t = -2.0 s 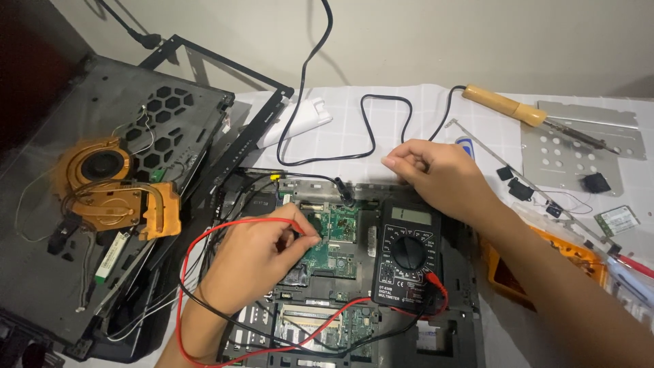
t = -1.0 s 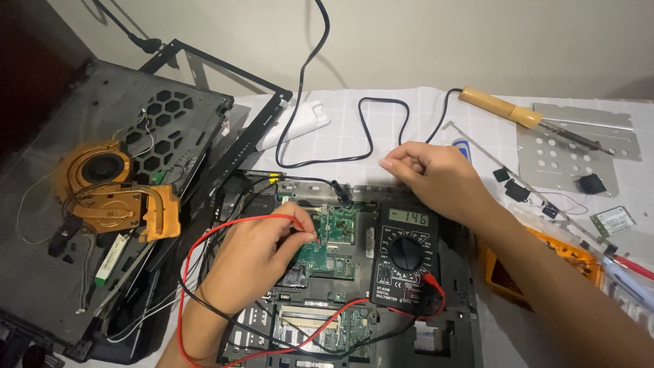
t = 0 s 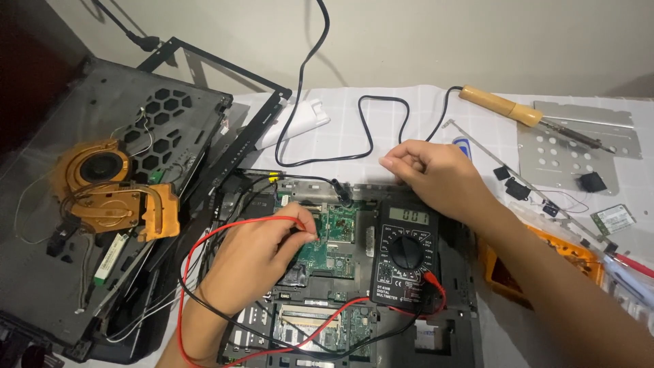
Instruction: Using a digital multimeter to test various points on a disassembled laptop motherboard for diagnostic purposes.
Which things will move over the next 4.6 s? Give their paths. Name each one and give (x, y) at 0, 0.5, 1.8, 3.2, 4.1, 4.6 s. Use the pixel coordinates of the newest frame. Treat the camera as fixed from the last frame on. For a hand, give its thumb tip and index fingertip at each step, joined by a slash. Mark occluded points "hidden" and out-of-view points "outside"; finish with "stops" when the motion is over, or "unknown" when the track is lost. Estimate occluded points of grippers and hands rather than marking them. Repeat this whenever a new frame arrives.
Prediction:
red multimeter probe with lead: (299, 224) (293, 215) (290, 218) (276, 234) stops
left hand: (307, 233)/(305, 237) (303, 227)/(298, 233) (297, 230)/(301, 228) (281, 250)/(278, 252) stops

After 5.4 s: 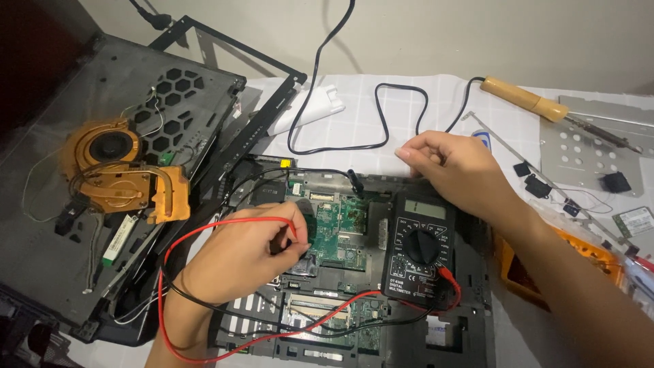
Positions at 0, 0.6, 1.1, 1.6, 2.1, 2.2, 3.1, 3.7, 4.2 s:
red multimeter probe with lead: (292, 228) (302, 228) (306, 230) (312, 229) stops
left hand: (297, 246)/(292, 246) (307, 239)/(307, 242) (311, 239)/(312, 242) (316, 237)/(312, 240) stops

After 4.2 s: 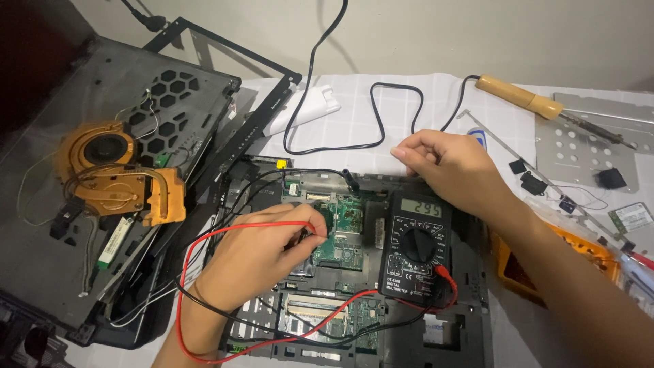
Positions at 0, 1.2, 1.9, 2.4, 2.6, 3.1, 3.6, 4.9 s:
red multimeter probe with lead: (310, 226) (335, 241) (341, 248) (343, 246) (343, 246) (346, 243) stops
left hand: (318, 236)/(310, 238) (344, 252)/(342, 250) (344, 253)/(343, 253) (346, 251)/(345, 250) (349, 251)/(345, 251) (355, 255)/(350, 247) stops

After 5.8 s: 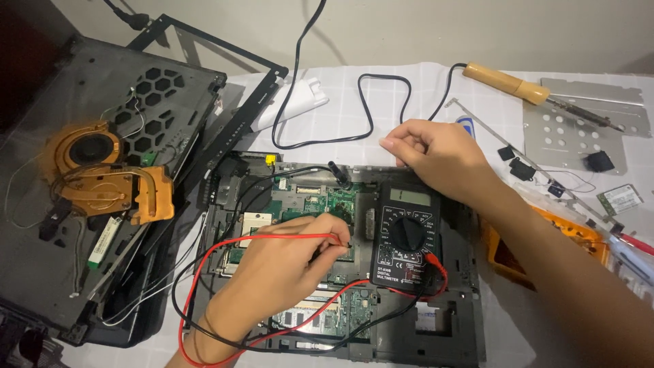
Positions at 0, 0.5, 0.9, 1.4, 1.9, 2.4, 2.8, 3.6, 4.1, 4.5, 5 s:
left hand: (340, 247)/(338, 244) (337, 248)/(335, 251) (336, 250)/(341, 252) (335, 247)/(341, 248) (336, 247)/(348, 241) stops

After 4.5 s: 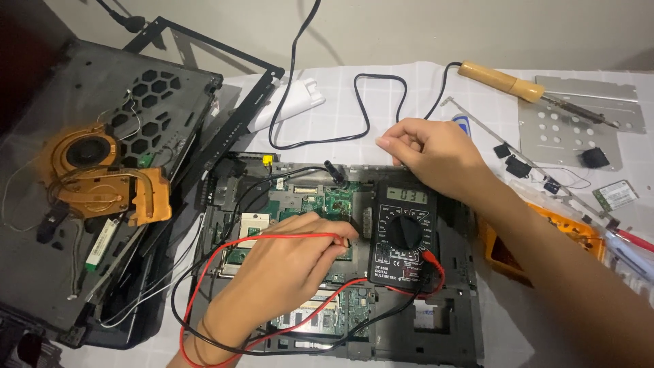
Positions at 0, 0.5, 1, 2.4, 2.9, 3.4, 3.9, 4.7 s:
red multimeter probe with lead: (336, 238) (337, 238) (337, 238) (331, 235) (262, 263) (255, 249) (267, 228) (271, 229)
left hand: (338, 244)/(346, 242) (338, 245)/(345, 242) (339, 245)/(341, 246) (337, 246)/(338, 243) (275, 271)/(276, 270) (269, 258)/(267, 262) (276, 239)/(272, 243) (281, 240)/(274, 246)

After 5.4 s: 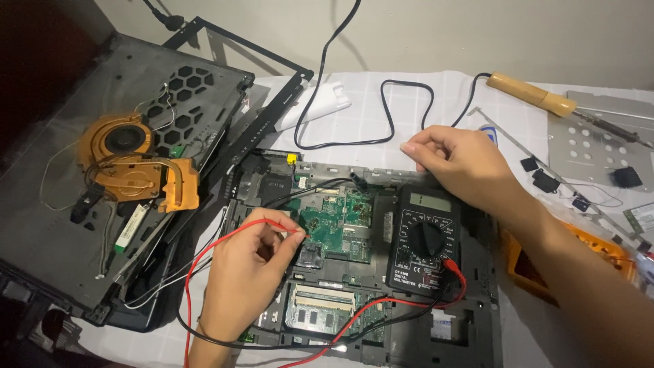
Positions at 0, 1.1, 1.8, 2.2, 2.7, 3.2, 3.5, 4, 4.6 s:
red multimeter probe with lead: (281, 227) (285, 229) (289, 231) (290, 231) (289, 232) (290, 232) (290, 233) (295, 263) (301, 247)
left hand: (297, 235)/(292, 237) (294, 239)/(293, 238) (298, 239)/(297, 239) (297, 238)/(297, 238) (296, 239)/(296, 242) (296, 240)/(298, 241) (296, 241)/(298, 242) (302, 253)/(318, 253) (307, 254)/(310, 248)

